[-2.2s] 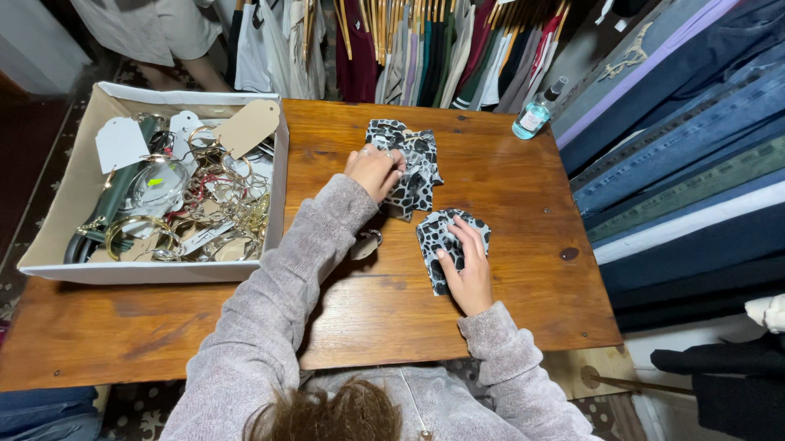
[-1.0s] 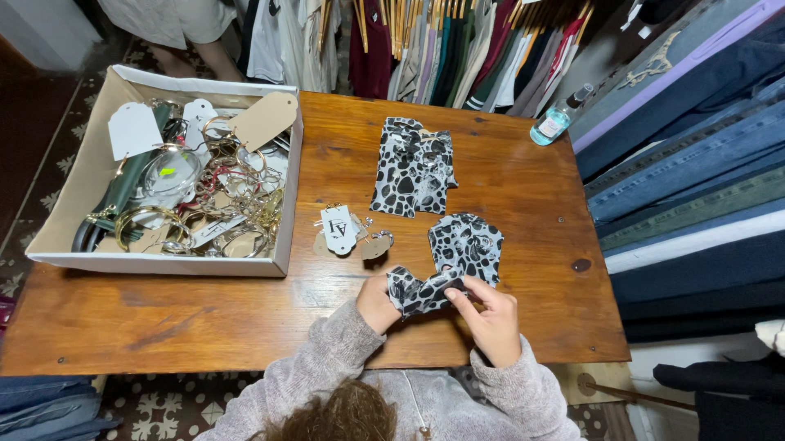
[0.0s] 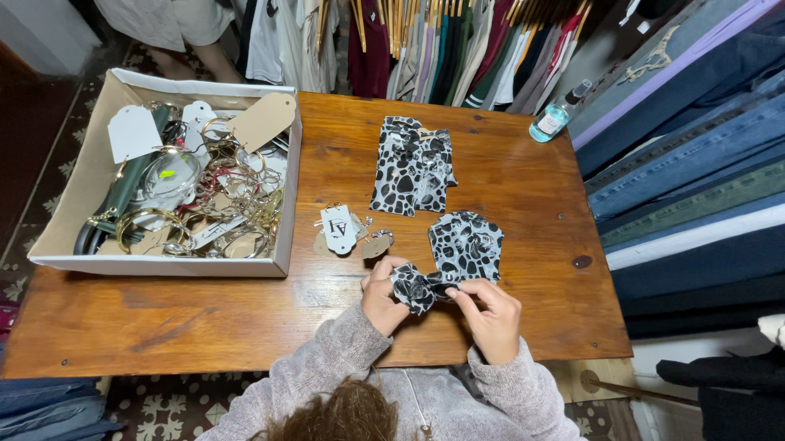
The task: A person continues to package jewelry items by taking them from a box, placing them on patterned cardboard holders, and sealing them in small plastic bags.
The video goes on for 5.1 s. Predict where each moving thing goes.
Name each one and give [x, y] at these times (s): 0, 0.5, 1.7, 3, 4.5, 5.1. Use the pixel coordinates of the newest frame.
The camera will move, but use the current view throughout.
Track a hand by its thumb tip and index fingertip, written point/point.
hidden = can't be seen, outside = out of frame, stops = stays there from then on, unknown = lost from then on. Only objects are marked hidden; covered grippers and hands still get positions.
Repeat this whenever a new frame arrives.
black and white spotted pouch: [421, 288] [418, 288] [416, 294] [429, 267] [462, 260] [455, 253]
small white earring card: hidden hidden hidden [385, 252] [356, 238] [356, 238]
left hand: [427, 295]/[421, 293] [421, 291]/[415, 290] [419, 292]/[417, 289] [370, 254]/[365, 256] [439, 285]/[450, 285] [457, 310]/[465, 284]
right hand: [451, 289]/[452, 294] [451, 288]/[456, 291] [441, 296]/[444, 296] [419, 282]/[456, 228] [458, 249]/[491, 211] [457, 249]/[461, 222]

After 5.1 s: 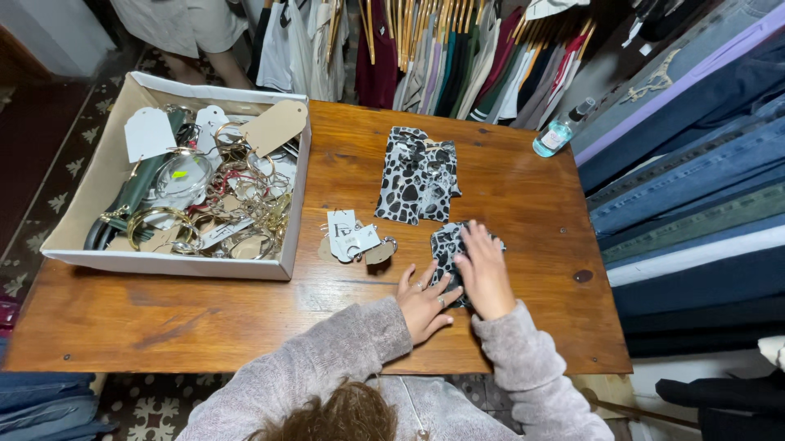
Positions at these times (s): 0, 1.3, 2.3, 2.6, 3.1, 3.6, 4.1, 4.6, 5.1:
black and white spotted pouch: [400, 192] [449, 241] [439, 272] [489, 251] [450, 262] [450, 262] hidden hidden hidden
black and white spotted pouch: [434, 194] [434, 194] [434, 194] [434, 194] [434, 194] [434, 194] [424, 194] [432, 201] [414, 287]
left hand: [454, 317]/[462, 291] [418, 226]/[427, 229] [392, 281]/[387, 260] [339, 244]/[320, 228] [353, 257]/[332, 244] [354, 266]/[345, 246] [371, 271]/[368, 254] [368, 245]/[375, 228] [400, 283]/[408, 279]
right hand: [455, 256]/[460, 230] [453, 254]/[458, 236] [481, 272]/[471, 276] [513, 255]/[518, 260] [441, 273]/[456, 241] [428, 213]/[452, 204] [420, 201]/[449, 197] [442, 216]/[459, 201] [440, 293]/[444, 271]

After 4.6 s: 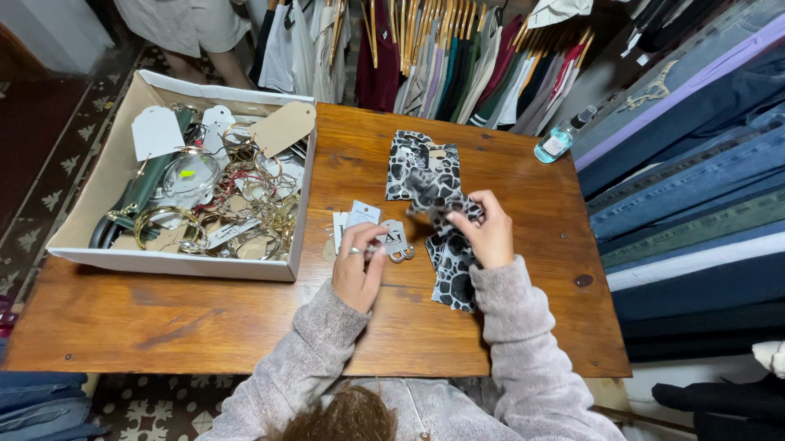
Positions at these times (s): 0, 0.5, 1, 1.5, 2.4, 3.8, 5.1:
black and white spotted pouch: [443, 203] [423, 288] [487, 249] [455, 264] [455, 264] hidden hidden
black and white spotted pouch: hidden [410, 174] [410, 174] [410, 174] [408, 172] [436, 271] [461, 259]
left hand: [378, 245]/[385, 229] [407, 284]/[415, 281] [377, 269]/[380, 260] [373, 270]/[372, 264] [377, 278]/[381, 275] [400, 256]/[404, 266] [379, 263]/[381, 242]
right hand: [449, 219]/[466, 204] [447, 294]/[451, 273] [516, 261]/[524, 263] [444, 259]/[459, 228] [416, 149]/[412, 134] [445, 284]/[452, 261] [449, 282]/[462, 251]

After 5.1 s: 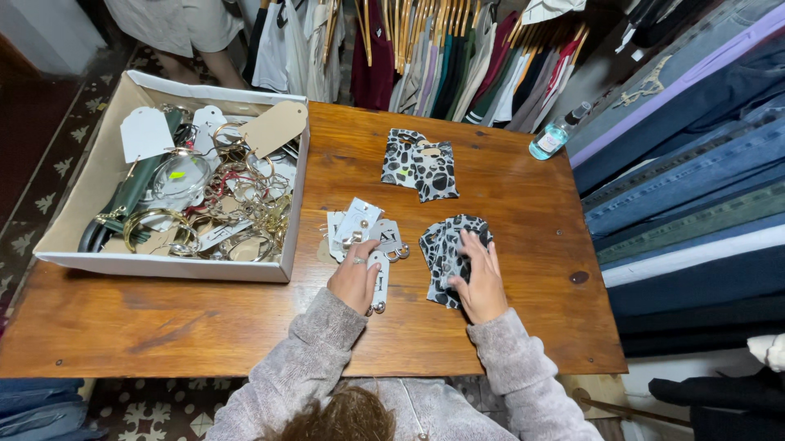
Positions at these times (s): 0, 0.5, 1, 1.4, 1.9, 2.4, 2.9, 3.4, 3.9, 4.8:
black and white spotted pouch: [435, 172] [435, 172] [441, 162] [432, 258] [436, 277] [505, 242] [455, 262] [455, 262] [455, 262] hidden
black and white spotted pouch: [401, 158] [401, 158] [401, 158] [401, 158] [401, 158] [401, 158] [401, 158] [409, 160] [410, 152] [450, 245]
brown tag with gold hoops: hidden hidden hidden hidden hidden [388, 292] [394, 295] [405, 295] stops
left hand: [376, 263]/[378, 242] [374, 262]/[379, 251] [377, 267]/[385, 260] [405, 250]/[400, 231] [400, 261]/[396, 260] [377, 252]/[382, 251] [395, 260]/[398, 249] [405, 167]/[416, 146] [402, 170]/[405, 162] [415, 234]/[411, 213]
right hand: [446, 282]/[459, 249] [453, 229]/[460, 209] [448, 168]/[455, 167] [442, 267]/[447, 248] [456, 278]/[462, 267] [526, 264]/[525, 261] [440, 262]/[447, 229] [423, 266]/[430, 231] [425, 266]/[431, 231] [462, 265]/[462, 251]

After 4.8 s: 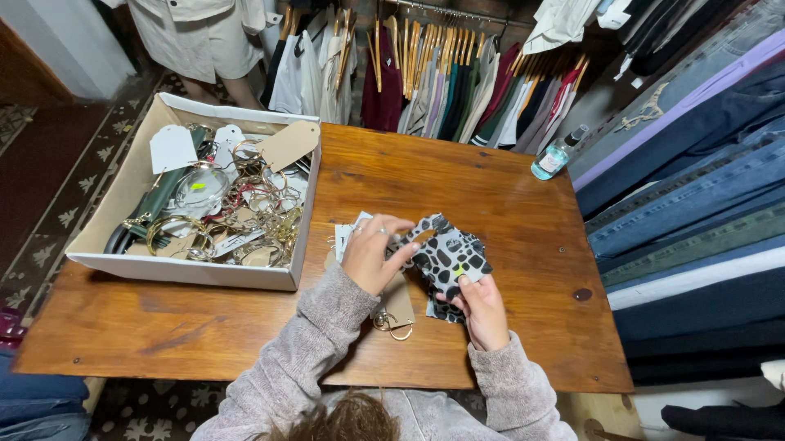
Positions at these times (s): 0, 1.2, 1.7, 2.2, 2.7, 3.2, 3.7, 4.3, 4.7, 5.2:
black and white spotted pouch: [449, 255] [453, 267] [452, 263] [452, 263] [452, 263] [452, 263] [452, 263] [451, 266] [446, 290] [427, 323]
white earring card with yellow sticker: hidden [376, 290] [380, 293] [392, 273] stops
left hand: [416, 244]/[413, 225] [370, 265]/[374, 263] [376, 266]/[377, 262] [362, 274]/[370, 266] [398, 331]/[396, 276] [359, 289]/[367, 248] [405, 310]/[389, 262] [407, 307]/[401, 274] [441, 282]/[445, 254] [416, 282]/[415, 279]
right hand: [463, 277]/[462, 264] [477, 290]/[467, 271] [424, 282]/[433, 252] [476, 254]/[475, 241] [422, 312]/[429, 274] [503, 297]/[462, 269] [421, 311]/[443, 267] [455, 244]/[456, 225] [444, 268]/[450, 267] [437, 275]/[438, 273]

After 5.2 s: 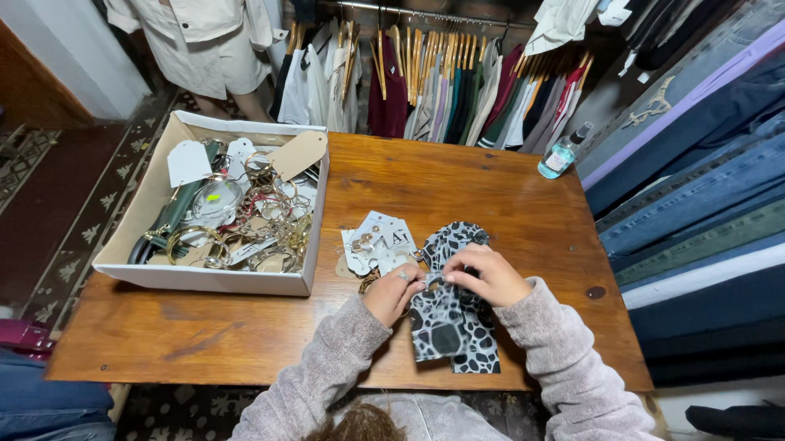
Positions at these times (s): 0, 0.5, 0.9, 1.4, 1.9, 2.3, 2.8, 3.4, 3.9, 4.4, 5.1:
black and white spotted pouch: [475, 337] [475, 343] [460, 274] [460, 274] [460, 274] [460, 274] [460, 274] [460, 274] [456, 276] [430, 333] [422, 321]
black and white spotted pouch: [435, 321] [425, 299] [422, 298] [421, 284] [423, 273] [437, 260] [424, 208] [414, 190] stops
grey lettered tag with hoop earrings: [400, 238] [400, 238] [400, 238] [431, 194] [438, 248] hidden hidden hidden hidden hidden hidden
left hand: [424, 283]/[424, 280] [410, 283]/[409, 282] [412, 291]/[412, 289] [412, 283]/[411, 278] [422, 271]/[422, 267] [422, 262]/[422, 264] [377, 236]/[383, 228] [392, 250]/[401, 244] [444, 260]/[451, 239] [427, 306]/[425, 308] [417, 313]/[413, 314]
right hand: [445, 275]/[446, 273] [465, 313]/[464, 301] [436, 229]/[436, 212] [447, 190]/[445, 178] [454, 233]/[450, 226] [438, 283]/[436, 212] [446, 197]/[443, 187] [457, 225]/[457, 215] [456, 250]/[461, 248] [441, 266]/[439, 266] [413, 253]/[411, 243]

